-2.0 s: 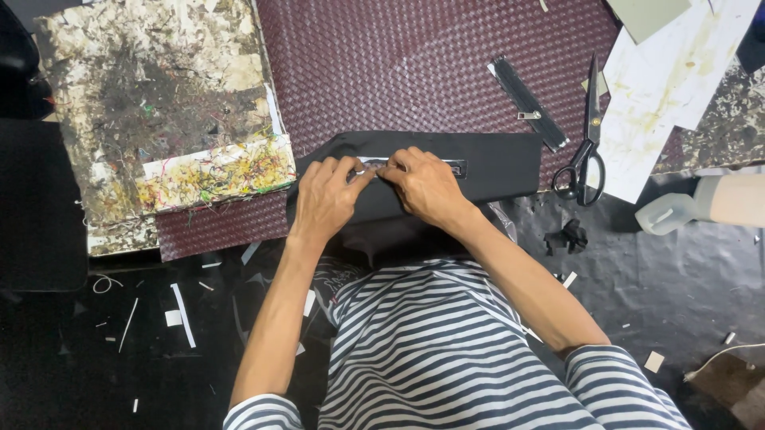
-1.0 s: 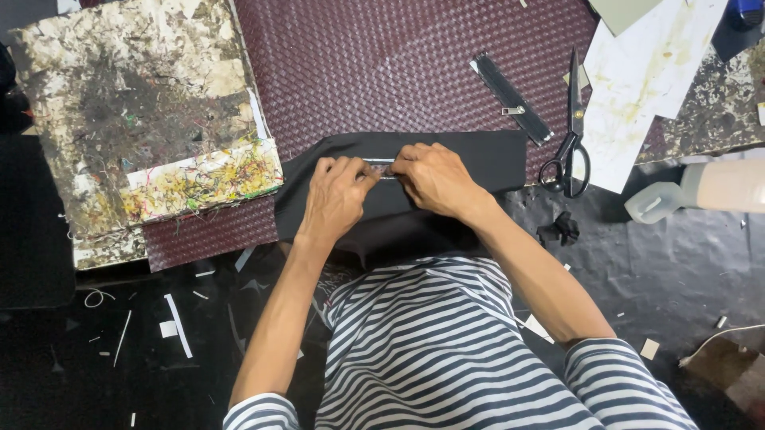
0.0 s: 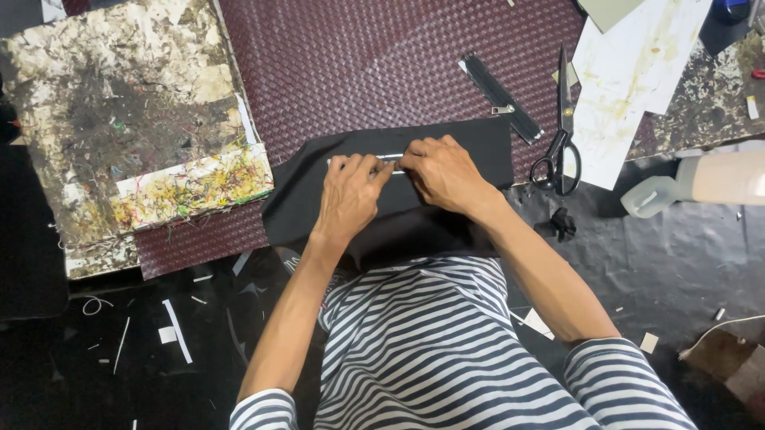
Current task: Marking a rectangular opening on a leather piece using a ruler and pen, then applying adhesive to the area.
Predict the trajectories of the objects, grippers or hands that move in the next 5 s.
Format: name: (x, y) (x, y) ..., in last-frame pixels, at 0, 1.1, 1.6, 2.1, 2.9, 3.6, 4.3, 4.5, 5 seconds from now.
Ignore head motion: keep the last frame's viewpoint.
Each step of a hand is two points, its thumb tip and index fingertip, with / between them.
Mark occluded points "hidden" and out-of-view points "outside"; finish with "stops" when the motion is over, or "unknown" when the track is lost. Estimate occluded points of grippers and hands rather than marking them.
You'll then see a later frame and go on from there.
left hand: (377, 173)/(393, 169) (407, 173)/(415, 172) (408, 172)/(414, 176) (408, 174)/(416, 173) (386, 175)/(395, 172) (362, 181)/(377, 179) (333, 200)/(343, 181) (322, 202)/(330, 180) (329, 202)/(337, 180)
right hand: (415, 174)/(411, 174) (437, 174)/(434, 162) (444, 176)/(438, 175) (443, 175)/(430, 175) (426, 182)/(410, 168) (404, 192)/(389, 167) (377, 201)/(367, 175) (378, 202)/(357, 174) (377, 203)/(348, 175)

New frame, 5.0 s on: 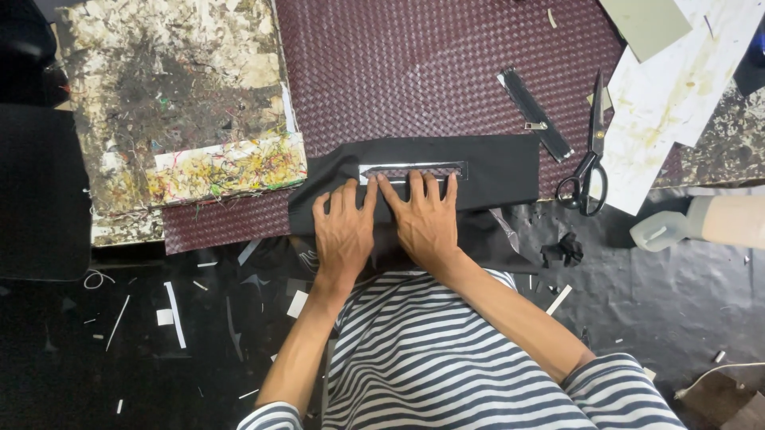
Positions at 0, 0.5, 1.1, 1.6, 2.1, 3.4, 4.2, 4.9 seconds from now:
black fabric panel with rectangular slot: (411, 199) (411, 200) (418, 204) (423, 238) (420, 278) (467, 272) (461, 259) (441, 224)
left hand: (363, 199)/(372, 179) (370, 203)/(368, 178) (387, 229)/(366, 197) (373, 253)/(427, 229) (401, 311)/(419, 291) (367, 265)/(378, 272) (358, 249)/(366, 220) (357, 178)/(335, 137)
right hand: (406, 206)/(380, 176) (409, 211)/(393, 177) (472, 188)/(484, 170) (467, 269)/(463, 268) (525, 259)/(524, 216) (563, 238)/(551, 183) (574, 194)/(578, 190) (514, 199)/(525, 146)

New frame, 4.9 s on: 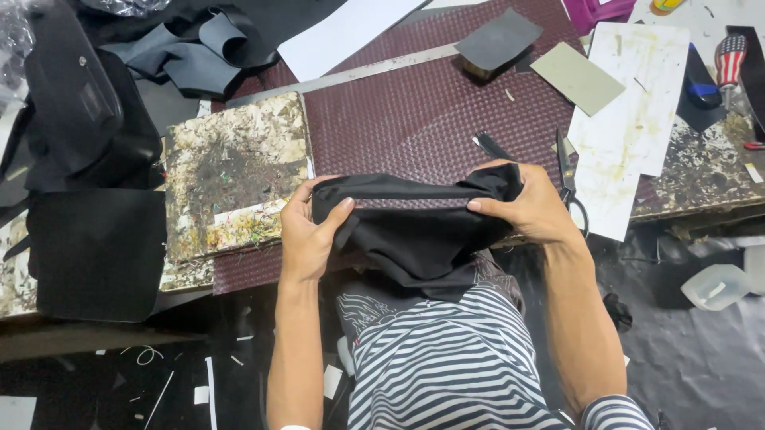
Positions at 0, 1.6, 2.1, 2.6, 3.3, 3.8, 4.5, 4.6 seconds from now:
black fabric panel with rectangular slot: (416, 233) (440, 331) (375, 177) (367, 121) (365, 137) (375, 119) (351, 130) (351, 130)
left hand: (348, 200)/(334, 175) (265, 315)/(260, 313) (213, 169)/(215, 205) (381, 227)/(393, 222) (412, 218)/(396, 194) (421, 210)/(401, 180) (371, 180)/(363, 174) (366, 185)/(361, 181)
right hand: (469, 207)/(471, 168) (598, 293)/(583, 285) (521, 96)/(526, 99) (476, 79)/(473, 56) (448, 205)/(449, 190) (456, 191)/(459, 178) (624, 90)/(624, 81) (625, 101)/(627, 95)

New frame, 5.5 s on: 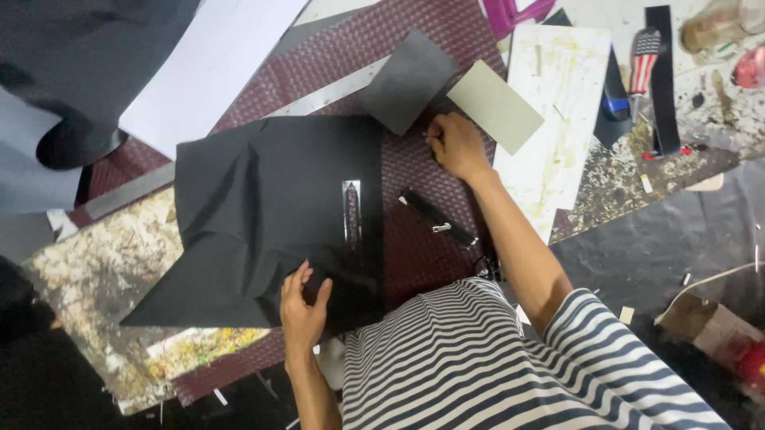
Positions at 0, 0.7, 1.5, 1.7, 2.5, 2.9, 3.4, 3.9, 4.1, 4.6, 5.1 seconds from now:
dark grey rectangular leather piece: (409, 81) (404, 85) (547, 36) (557, 79) (526, 103) stops
small pale glue applicator stick: (431, 142) (431, 142) (431, 142) (431, 142) (419, 131) (394, 88) (399, 89) (401, 186) (374, 196) (344, 192) (342, 190)
left hand: (325, 280)/(306, 264) (395, 149)/(332, 98) (402, 117)/(352, 64) (408, 132)/(355, 65) (307, 215)/(295, 203) (302, 216)/(289, 203) (300, 217)/(289, 204) (306, 214)/(292, 203) (313, 213)/(293, 202) stops
right hand: (430, 141)/(432, 127) (404, 122)/(400, 140) (588, 56)/(581, 71) (545, 97)/(529, 114) (427, 129)/(422, 126) (400, 81)/(393, 78) (395, 86)/(395, 76) (403, 182)/(402, 170) (381, 191)/(384, 180) (349, 187)/(354, 172) (347, 187)/(352, 173)

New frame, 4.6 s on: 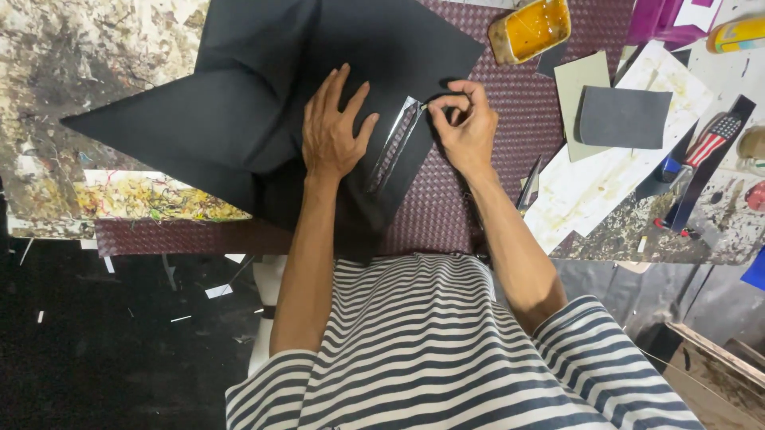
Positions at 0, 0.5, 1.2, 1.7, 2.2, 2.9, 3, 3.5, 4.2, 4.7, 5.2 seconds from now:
small pale glue applicator stick: (426, 106) (425, 103) (418, 115) (541, 31) (555, 52) (414, 108) (413, 106) (410, 116) (435, 102) (532, 28) (419, 137)
left hand: (375, 114)/(368, 83) (375, 112)/(367, 83) (375, 112)/(368, 82) (378, 105)/(377, 75) (384, 81)/(385, 40) (383, 143)/(360, 88) (395, 162)/(361, 88) (394, 179)/(360, 86) (392, 180)/(360, 87) (390, 186)/(360, 89) (381, 188)/(362, 87)
right hand: (433, 104)/(451, 90) (431, 103)/(448, 90) (423, 116)/(439, 102) (551, 33)/(549, 31) (561, 58)/(555, 52) (418, 106)/(420, 109) (417, 105)/(418, 109) (415, 110)/(415, 116) (444, 97)/(442, 101) (548, 26)/(543, 27) (425, 137)/(428, 137)

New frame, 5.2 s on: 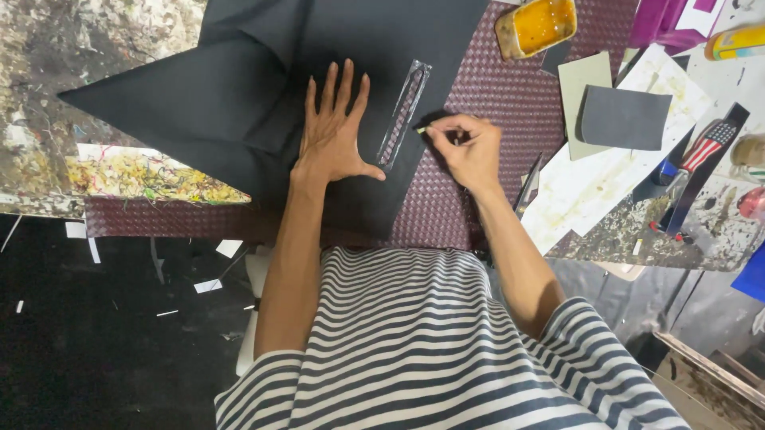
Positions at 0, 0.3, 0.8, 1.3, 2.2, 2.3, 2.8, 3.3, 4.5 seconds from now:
small pale glue applicator stick: (423, 129) (410, 122) (408, 125) (434, 115) (458, 140) (429, 146) (396, 153) (396, 151) (402, 166)
right hand: (429, 129)/(432, 129) (416, 121)/(417, 126) (415, 120)/(414, 130) (449, 110)/(442, 118) (467, 135)/(467, 134) (436, 141)/(438, 142) (403, 151)/(402, 157) (400, 148)/(401, 159) (410, 162)/(411, 166)

